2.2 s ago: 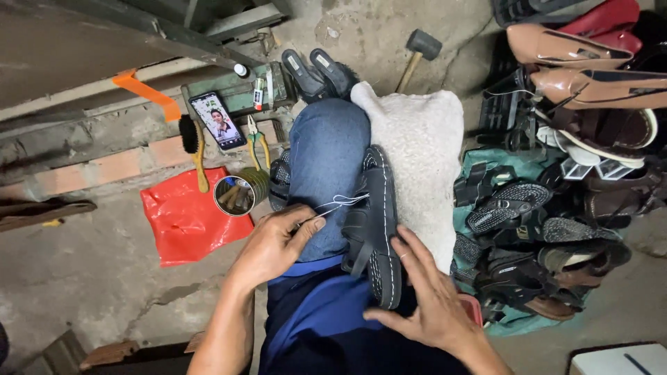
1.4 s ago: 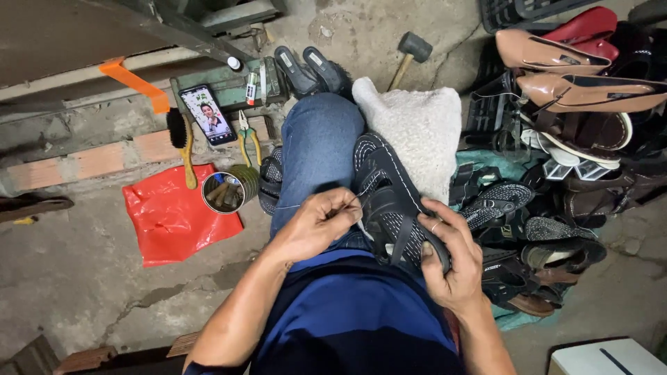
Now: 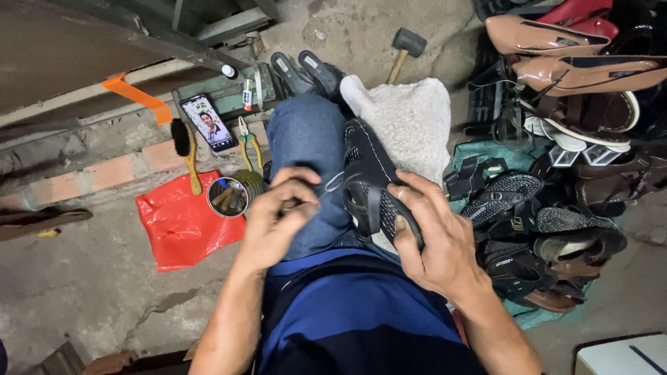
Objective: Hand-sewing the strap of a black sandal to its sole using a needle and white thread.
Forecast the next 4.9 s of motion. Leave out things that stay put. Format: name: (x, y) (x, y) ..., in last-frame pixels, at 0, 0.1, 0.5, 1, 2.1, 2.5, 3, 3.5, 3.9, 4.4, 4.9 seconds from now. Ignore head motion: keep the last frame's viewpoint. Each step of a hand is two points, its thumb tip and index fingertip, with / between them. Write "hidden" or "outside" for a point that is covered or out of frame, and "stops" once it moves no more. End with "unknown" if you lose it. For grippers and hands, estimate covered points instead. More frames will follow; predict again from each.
black sandal with white stitching: (377, 190) (374, 191) (339, 198) (339, 198) (429, 177) (430, 177) (434, 181) (423, 189) (406, 189) (362, 196) (341, 199)
sewing awl needle: (291, 205) (270, 208) (181, 219) (189, 194) (364, 201) (366, 197) (364, 187) (356, 171) hidden hidden hidden
white thread: (333, 182) (316, 185) (271, 192) (319, 159) stops
left hand: (316, 206)/(316, 210) (273, 216)/(279, 239) (207, 193)/(214, 219) (216, 170)/(218, 185) (361, 224)/(382, 199) (361, 218)/(382, 189) (360, 213)/(380, 190) (357, 185)/(376, 178) (363, 185)/(347, 195) (320, 178)/(321, 164) (322, 179)/(326, 170)
right hand: (402, 219)/(390, 191) (395, 223)/(385, 192) (446, 194)/(434, 193) (360, 243)/(390, 200) (455, 216)/(475, 156) (457, 213)/(476, 154) (453, 215)/(470, 160) (424, 221)/(430, 190) (411, 222)/(425, 179) (431, 213)/(431, 231) (390, 177)/(390, 166)

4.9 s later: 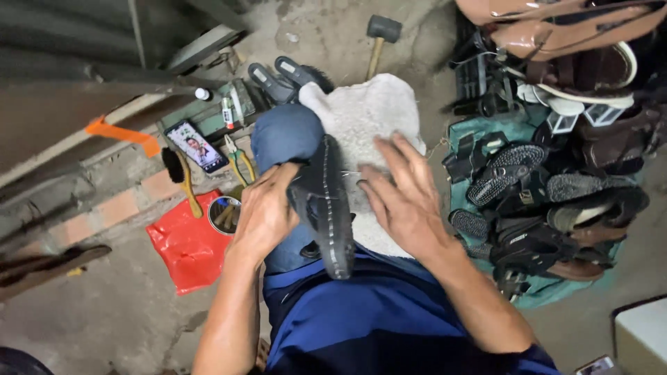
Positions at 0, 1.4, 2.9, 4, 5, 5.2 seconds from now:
black sandal with white stitching: (326, 205) (287, 210) (370, 199) (381, 204) (308, 217) (308, 217)
sewing awl needle: hidden hidden (313, 228) (309, 208) (212, 218) (204, 219)
white thread: (350, 174) (350, 182) (279, 188) (279, 188) (354, 191) (401, 178)
left hand: (300, 190)/(303, 180) (261, 208)/(243, 217) (328, 220)/(321, 225) (324, 197)/(324, 198) (241, 205)/(248, 223) (249, 203)/(246, 223)
right hand: (362, 181)/(361, 169) (365, 187)/(359, 174) (396, 212)/(394, 169) (394, 220)/(397, 175) (399, 239)/(384, 219) (587, 133)/(571, 133)

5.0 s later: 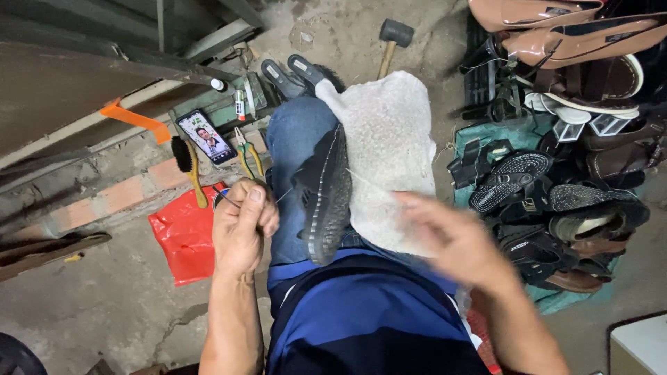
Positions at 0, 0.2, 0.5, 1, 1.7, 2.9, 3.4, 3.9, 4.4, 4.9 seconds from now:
black sandal with white stitching: (326, 196) (326, 196) (326, 196) (321, 199) (321, 197) (360, 194) (406, 169) (407, 169) (404, 167) (387, 182)
sewing awl needle: (227, 199) (219, 200) (208, 201) (241, 238) (279, 191) (330, 214) (331, 189) (347, 200) (348, 201) hidden
white thread: (367, 181) (414, 171) (277, 191) (291, 211) (286, 180) (278, 203) (298, 190) stops
left hand: (256, 188)/(261, 207) (264, 187)/(260, 207) (232, 184)/(244, 196) (268, 222)/(267, 232) (296, 196)/(300, 185) (338, 206)/(340, 211) (322, 227)/(329, 203) (356, 222)/(365, 198) (347, 220)/(363, 190) (329, 201)/(346, 190)
right hand: (409, 230)/(395, 210) (595, 136)/(580, 135) (440, 193)/(459, 169) (333, 247)/(342, 189) (355, 183)/(359, 177) (363, 242)/(392, 185) (456, 182)/(443, 201) (458, 183)/(443, 200) (456, 183)/(442, 202) (419, 216)/(420, 193)

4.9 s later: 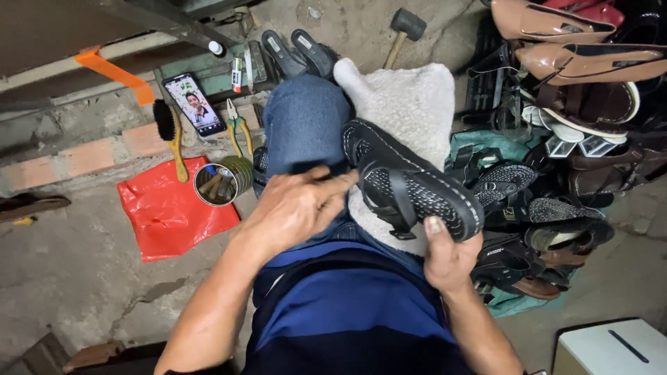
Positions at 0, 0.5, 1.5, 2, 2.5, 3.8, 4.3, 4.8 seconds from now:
black sandal with white stitching: (411, 181) (390, 181) (329, 186) (318, 185) (280, 189) (409, 184) stops
white thread: (306, 177) (306, 177) (306, 177) (366, 163) (364, 173) hidden (314, 176) (308, 178)
left hand: (342, 193)/(359, 184) (352, 180)/(348, 187) (314, 169)/(310, 180) (304, 167)/(301, 182) (246, 197)/(246, 196) (347, 195)/(348, 196) (341, 194)/(328, 218) (351, 191)/(347, 187)
right hand: (431, 219)/(433, 195) (407, 224)/(422, 186) (385, 186)/(384, 184) (385, 163)/(371, 155) (394, 178)/(385, 170) (438, 207)/(436, 164) (437, 206)/(432, 169) (436, 208)/(435, 170)

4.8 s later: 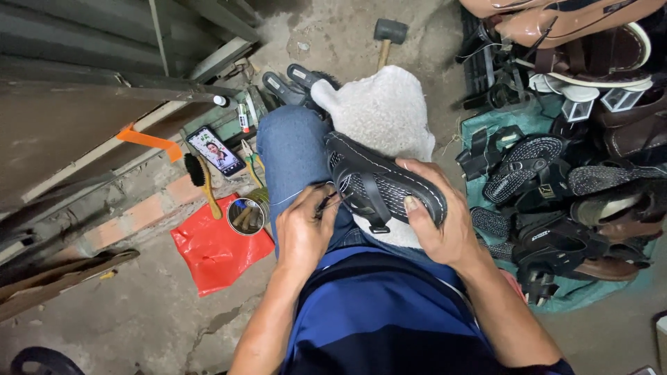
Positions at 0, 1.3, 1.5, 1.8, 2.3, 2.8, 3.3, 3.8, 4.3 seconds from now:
black sandal with white stitching: (384, 183) (382, 181) (382, 182) (382, 181) (362, 199) (329, 206) (345, 205) (362, 194) (372, 189)
sewing awl needle: (322, 206) (319, 204) (318, 202) (307, 213) (223, 239) (250, 222) (300, 240) (325, 235) (331, 236)
white thread: (297, 193) (339, 190) (341, 185) (338, 191) (308, 204) (293, 210) (317, 221) (341, 221) (349, 215)
left hand: (339, 197)/(335, 195) (336, 195)/(337, 194) (335, 196)/(333, 197) (327, 215)/(328, 218) (259, 237)/(265, 242) (278, 206)/(279, 209) (322, 235)/(321, 215) (339, 234)/(338, 205) (343, 223)/(342, 207)
right hand: (409, 198)/(403, 163) (407, 199)/(402, 162) (407, 200)/(404, 163) (408, 198)/(406, 162) (363, 258)/(383, 217) (454, 171)/(463, 158) (380, 218)/(378, 228) (400, 265)/(395, 185) (410, 269)/(405, 223)

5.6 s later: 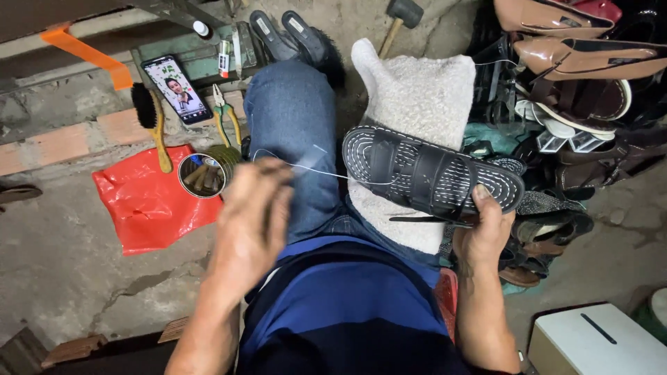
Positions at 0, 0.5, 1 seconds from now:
left hand: (286, 189)/(295, 176) (366, 221)/(391, 202) (372, 214)/(398, 189)
right hand: (481, 186)/(473, 191) (478, 195)/(472, 187) (470, 201)/(458, 205)

